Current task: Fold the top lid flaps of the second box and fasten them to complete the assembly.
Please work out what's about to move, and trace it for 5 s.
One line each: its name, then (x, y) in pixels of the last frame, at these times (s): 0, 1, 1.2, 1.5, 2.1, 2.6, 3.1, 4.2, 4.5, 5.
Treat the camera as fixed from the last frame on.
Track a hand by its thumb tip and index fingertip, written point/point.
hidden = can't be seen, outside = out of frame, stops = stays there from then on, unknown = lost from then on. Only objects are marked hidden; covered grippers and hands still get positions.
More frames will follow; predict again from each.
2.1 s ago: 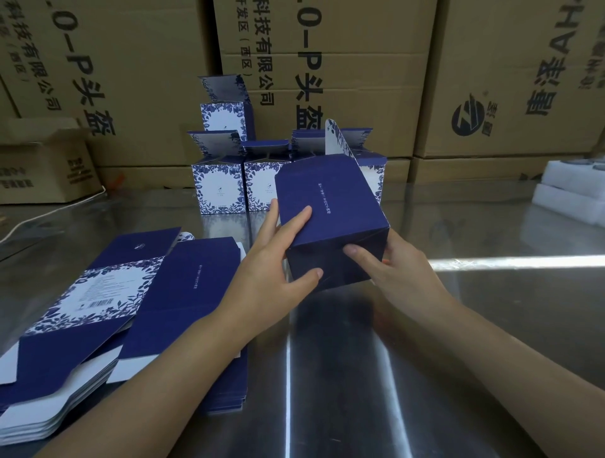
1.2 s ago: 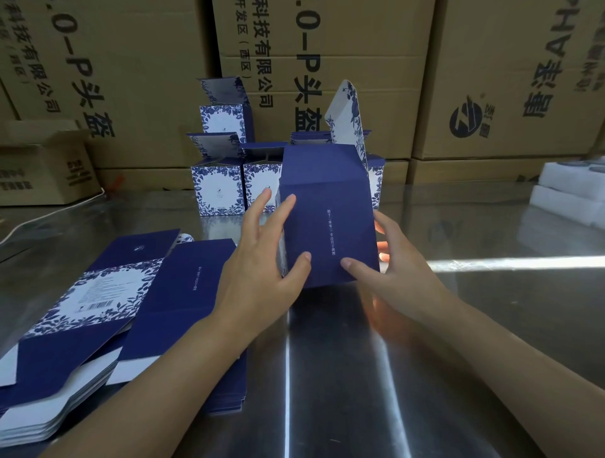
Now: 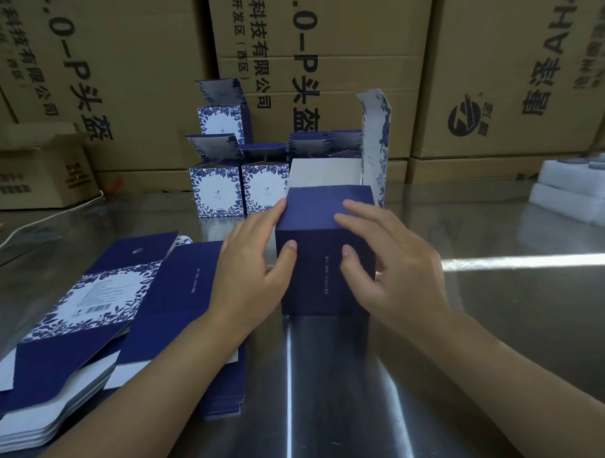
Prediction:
assembled navy floral box: (327, 241) (325, 242) (324, 243) (324, 243) (323, 240) (326, 238) (331, 238) (327, 237) (327, 231) (328, 228)
left hand: (292, 238)/(285, 193) (300, 231)/(304, 220) (302, 232)/(306, 222) (302, 234)/(306, 228) (310, 241)/(311, 239) (304, 240)/(301, 230) (303, 238)/(304, 237) (320, 247)/(315, 236) (323, 248)/(317, 235) (319, 248)/(320, 241)
right hand: (348, 243)/(338, 219) (337, 248)/(330, 223) (336, 249)/(328, 226) (335, 245)/(329, 229) (331, 238)/(327, 236) (340, 234)/(337, 235) (344, 235)/(340, 236) (335, 245)/(329, 241) (331, 249)/(323, 243) (328, 253)/(324, 244)

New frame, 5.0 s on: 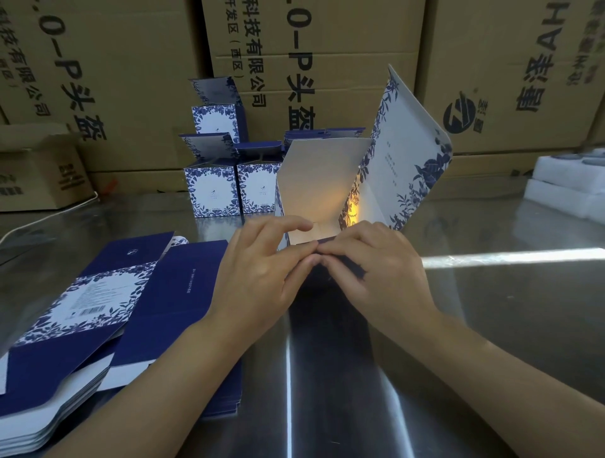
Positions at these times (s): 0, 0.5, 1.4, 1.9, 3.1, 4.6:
assembled navy floral box: (323, 227) (318, 225) (318, 222) (314, 220) (313, 219) (324, 230)
left hand: (315, 247)/(316, 239) (310, 247)/(310, 242) (310, 252)/(310, 245) (305, 255)/(305, 247) (304, 252)/(302, 245) (264, 223)/(251, 204)
right hand: (324, 251)/(320, 242) (335, 248)/(327, 244) (342, 250)/(332, 247) (351, 253)/(341, 250) (364, 255)/(349, 246) (389, 208)/(376, 215)

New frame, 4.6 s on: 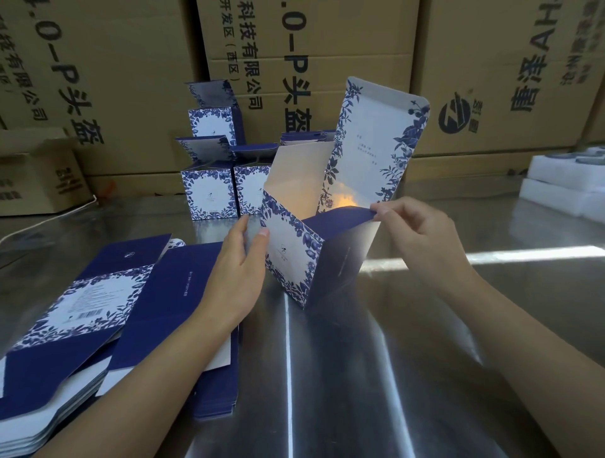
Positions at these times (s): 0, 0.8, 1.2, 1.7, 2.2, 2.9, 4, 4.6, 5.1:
assembled navy floral box: (319, 231) (337, 265) (333, 262) (322, 263) (316, 258) (315, 231) (330, 231) (324, 226) (315, 223)
left hand: (259, 225)/(246, 206) (270, 234)/(286, 209) (287, 243)/(293, 215) (288, 242)/(288, 192) (295, 243)/(295, 223) (297, 246)/(302, 236) (295, 242)/(297, 237) (283, 240)/(284, 236) (297, 256)/(301, 246)
right hand: (382, 209)/(370, 216) (392, 196)/(366, 216) (401, 184)/(365, 191) (384, 194)/(374, 194) (331, 240)/(327, 228) (337, 247)/(333, 245) (326, 247)/(326, 243) (335, 247)/(331, 246) (331, 253)/(327, 252)

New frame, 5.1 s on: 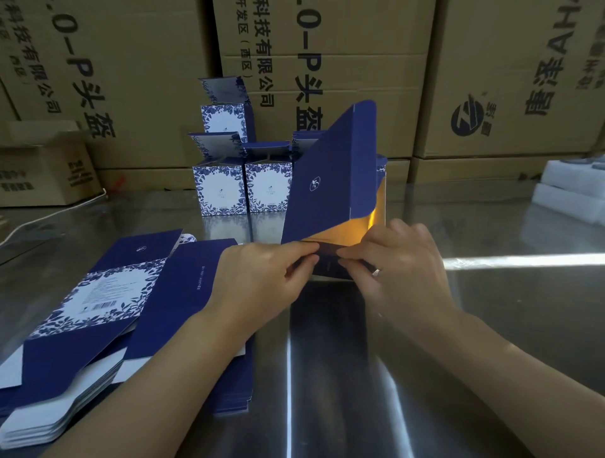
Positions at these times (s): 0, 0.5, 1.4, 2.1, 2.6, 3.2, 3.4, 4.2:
assembled navy floral box: (333, 222) (328, 228) (319, 226) (326, 222) (327, 235) (315, 247) (311, 275) (326, 295)
left hand: (314, 254)/(317, 245) (324, 258)/(332, 250) (315, 254)/(318, 245) (279, 244)/(282, 242) (279, 220)/(279, 225) (245, 199)/(264, 199) (248, 194)/(272, 204) (273, 215)/(283, 222)
right hand: (348, 252)/(344, 252) (340, 258)/(335, 256) (353, 255)/(341, 248) (356, 252)/(342, 249) (363, 227)/(348, 213) (414, 197)/(386, 196) (412, 193)/(386, 199) (368, 219)/(346, 214)

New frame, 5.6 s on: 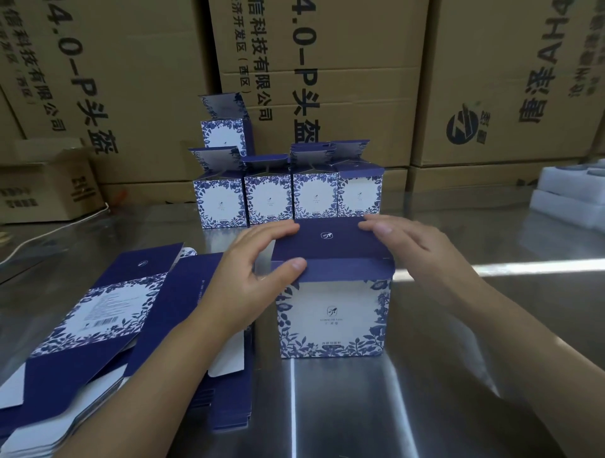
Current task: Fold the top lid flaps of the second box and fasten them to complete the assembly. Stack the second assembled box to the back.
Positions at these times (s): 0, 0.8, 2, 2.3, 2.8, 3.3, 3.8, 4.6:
assembled navy floral box: (332, 288) (332, 288) (323, 282) (325, 274) (324, 270) (310, 235) (274, 79) (262, 133)
left hand: (299, 259)/(304, 226) (327, 268)/(330, 246) (314, 269)/(325, 247) (302, 257)/(311, 236) (294, 250)/(309, 234) (288, 239)/(290, 216) (241, 74)/(246, 59) (259, 163)/(253, 143)
right hand: (381, 225)/(352, 228) (333, 271)/(325, 246) (349, 271)/(336, 254) (356, 261)/(345, 239) (364, 255)/(349, 234) (359, 237)/(348, 213) (297, 72)/(295, 64) (281, 147)/(284, 116)

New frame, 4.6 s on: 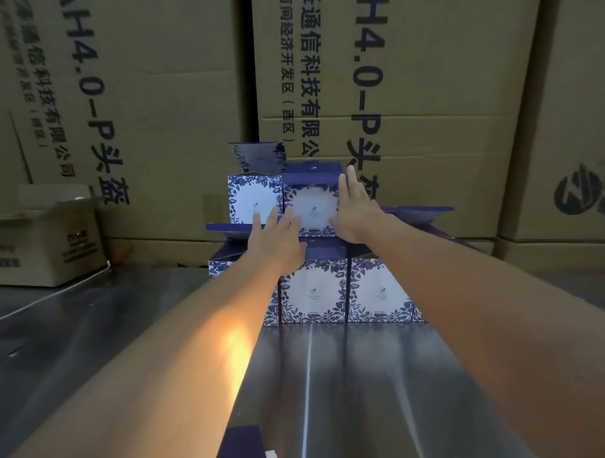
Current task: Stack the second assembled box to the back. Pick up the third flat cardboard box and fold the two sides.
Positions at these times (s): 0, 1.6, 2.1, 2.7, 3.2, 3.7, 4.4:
assembled navy floral box: (313, 200) (334, 219) stops
flat navy floral box blank: (241, 444) (241, 444) outside (331, 354) (447, 370) (445, 398) (427, 436)
right hand: (335, 216)/(342, 175) outside outside outside outside outside outside

